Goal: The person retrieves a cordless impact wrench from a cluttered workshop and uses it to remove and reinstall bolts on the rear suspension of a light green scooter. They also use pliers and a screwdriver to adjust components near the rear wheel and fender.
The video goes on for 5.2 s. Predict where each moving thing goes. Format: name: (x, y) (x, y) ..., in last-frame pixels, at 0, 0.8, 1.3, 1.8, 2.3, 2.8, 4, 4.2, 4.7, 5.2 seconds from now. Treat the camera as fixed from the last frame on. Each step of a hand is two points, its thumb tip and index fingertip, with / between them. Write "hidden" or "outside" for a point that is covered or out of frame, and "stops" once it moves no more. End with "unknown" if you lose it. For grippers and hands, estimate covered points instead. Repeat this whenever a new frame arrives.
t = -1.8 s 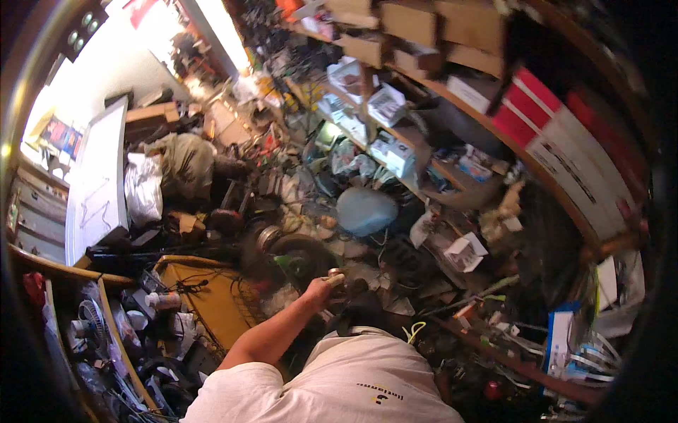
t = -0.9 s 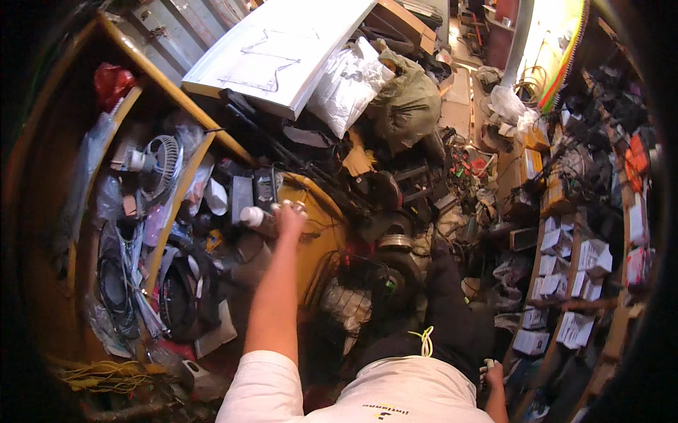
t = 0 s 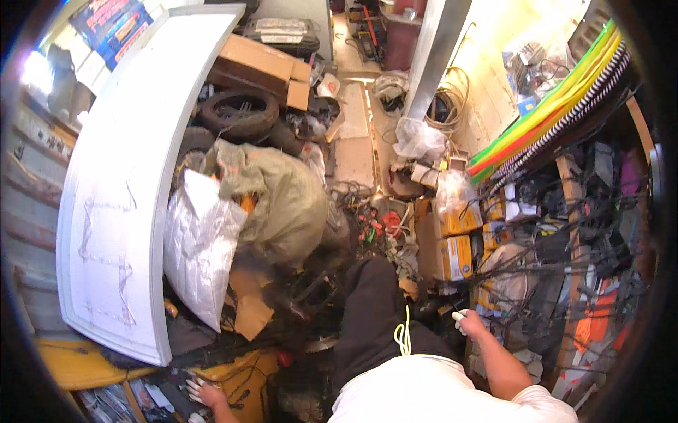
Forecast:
flat dark metal bracket: hidden (404, 98) (354, 52) (352, 17) (352, 2) outside hidden hidden outside hidden
left hand: (213, 387)/(196, 379) (386, 119)/(381, 118) (352, 56)/(352, 61) (350, 17)/(350, 21) (351, 2)/(350, 5) outside outside outside outside outside
right hand: (452, 315)/(453, 320) (407, 104)/(408, 102) (353, 50)/(354, 56) (387, 22)/(385, 25) outside outside outside outside outside outside

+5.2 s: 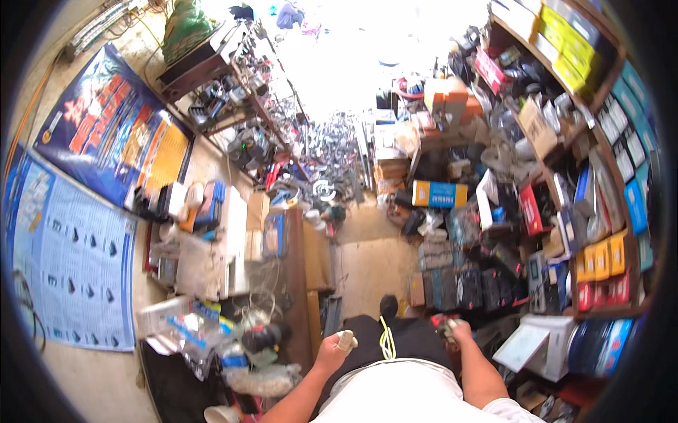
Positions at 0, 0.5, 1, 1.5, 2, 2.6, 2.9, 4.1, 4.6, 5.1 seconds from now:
teal cordless drill: hidden hidden hidden hidden hidden hidden hidden (406, 134) (406, 96) (403, 106)
left hand: (349, 331)/(353, 344) (307, 144)/(316, 164) (309, 72)/(312, 83) (309, 35)/(312, 41) (319, 12)/(317, 17) (334, 39)/(333, 41) (366, 35)/(362, 36) (389, 53)/(385, 52) (395, 59)/(392, 60) (407, 73)/(406, 74)
right hand: (449, 321)/(446, 326) (434, 210)/(432, 215) (404, 145)/(405, 150) (352, 33)/(354, 37) (380, 72)/(381, 79) (383, 52)/(385, 55) (386, 57)/(386, 61) (420, 138)/(418, 145) (407, 87)/(406, 93) (400, 101)/(397, 108)

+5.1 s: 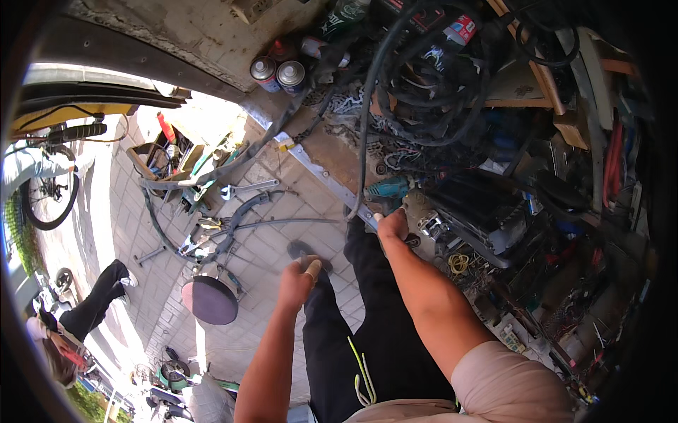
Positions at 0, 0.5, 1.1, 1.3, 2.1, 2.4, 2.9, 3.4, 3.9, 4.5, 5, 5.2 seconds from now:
teal cordless drill: (388, 199) (344, 131) stops
blue cordless impact wrench: hidden hidden (503, 130) (491, 129) (454, 223) (387, 251) (385, 213) (397, 192) (388, 197) (384, 205) (353, 296) (317, 353)
short steel socket: hidden hidden hidden hidden (472, 159) (375, 186) (396, 182) (408, 170) hidden hidden hidden hidden
long steel socket extension: hidden hidden hidden hidden (501, 133) (501, 133) (501, 133) (501, 133) (501, 133) (510, 155) (405, 247) (326, 321)
left hand: (318, 262)/(318, 262) (305, 284)/(307, 283) (326, 279)/(326, 279) (300, 304)/(301, 305) (374, 245)/(368, 253) (404, 227)/(385, 229) (401, 223)/(378, 208) (417, 219)/(391, 203) (400, 221)/(379, 206) (401, 230)/(373, 218) (382, 326)/(346, 310) (352, 369)/(320, 359)
right hand: (376, 216)/(402, 208) (330, 142)/(358, 136) (494, 124)/(502, 133) (490, 111)/(502, 114) (438, 221)/(447, 214) (364, 249)/(372, 230) (409, 189)/(409, 179) (408, 163)/(405, 167) (498, 129)/(497, 129) (511, 146)/(511, 149) (409, 225)/(401, 232) (315, 310)/(312, 312)

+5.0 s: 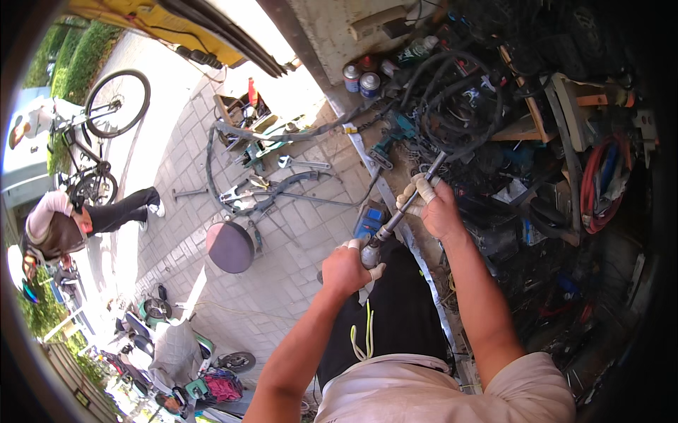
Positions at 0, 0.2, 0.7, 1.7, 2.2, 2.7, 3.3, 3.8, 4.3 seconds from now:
flat dark metal bracket: hidden hidden hidden hidden (151, 341) (134, 307) (158, 295) stops
blue cordless impact wrench: (369, 235) (324, 275) (234, 360) (156, 330) (110, 302) (120, 295) (156, 283) stops
long steel socket extension: (414, 194) (351, 223) (224, 318) (158, 334) (114, 303) (126, 302) (158, 296) stops
left hand: (382, 268)/(359, 248) (347, 300)/(324, 285) (249, 362)/(242, 357) (155, 346)/(165, 341) (146, 339)/(146, 336) (135, 314)/(135, 310) (156, 300)/(157, 297) stops
right hand: (419, 180)/(414, 184) (348, 206)/(344, 210) (211, 318)/(211, 316) (163, 331)/(159, 327) (113, 302)/(111, 300) (122, 297)/(122, 295) (156, 285)/(158, 284) (160, 288)/(161, 288) (161, 288)/(162, 287)

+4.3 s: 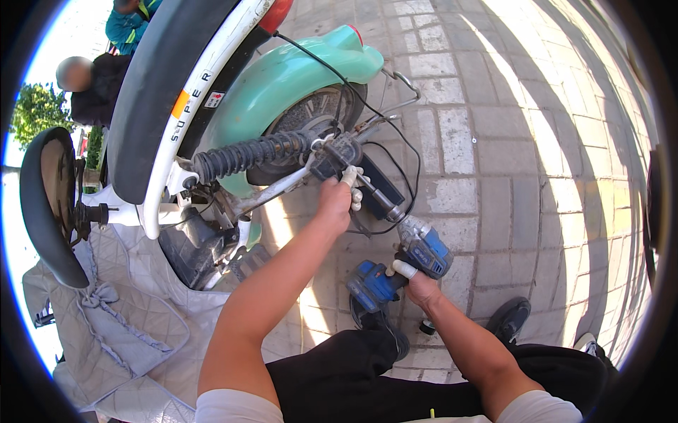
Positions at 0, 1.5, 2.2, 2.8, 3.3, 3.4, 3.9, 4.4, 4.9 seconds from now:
flat dark metal bracket: (358, 225) (357, 231) (345, 183) (319, 198) (299, 207) (297, 198) (351, 177) (359, 180) (382, 141)
blue cordless impact wrench: (405, 268) (415, 270) (474, 246) stops
long steel socket extension: (370, 188) (377, 186) (460, 164) stops
left hand: (353, 167)/(361, 172) (362, 174)/(365, 180) (348, 197)/(355, 192) (325, 201)/(334, 198) (306, 196)/(314, 186) (307, 191)/(314, 179) (346, 163)/(341, 156) (360, 156)/(342, 164) (369, 159)/(359, 153)
right hand: (393, 264)/(395, 258) (414, 263)/(411, 252) (492, 225)/(485, 228) (347, 155)/(351, 145) (348, 165)/(355, 158) (363, 179)/(368, 170) (370, 202)/(375, 194) (366, 202)/(373, 197) (356, 193)/(359, 180)

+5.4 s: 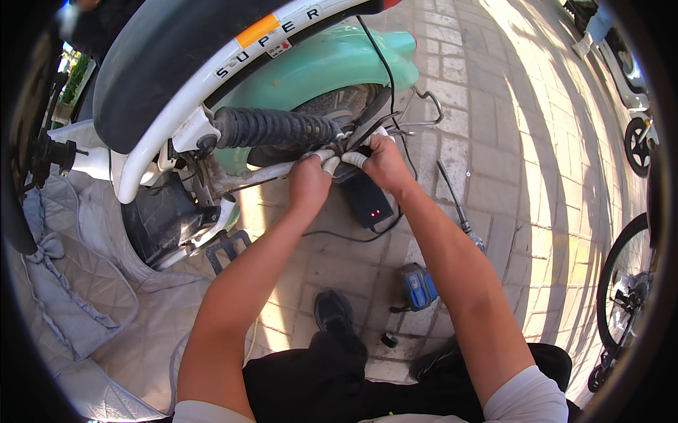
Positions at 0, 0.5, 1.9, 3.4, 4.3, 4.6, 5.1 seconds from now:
blue cordless impact wrench: (424, 283) (424, 283) (424, 283) (424, 283) (445, 272) (445, 274) (455, 280)
left hand: (335, 160)/(327, 153) (337, 154)/(325, 154) (340, 178)/(333, 170) (341, 156)/(332, 150) (338, 158)/(329, 151) (342, 159)/(337, 153) (337, 165)/(331, 159)
right hand: (345, 160)/(347, 148) (346, 150)/(353, 142) (395, 119)/(401, 112) (349, 145)/(358, 143) (429, 256)/(430, 270) (451, 270)/(449, 271) (463, 262)/(458, 261)

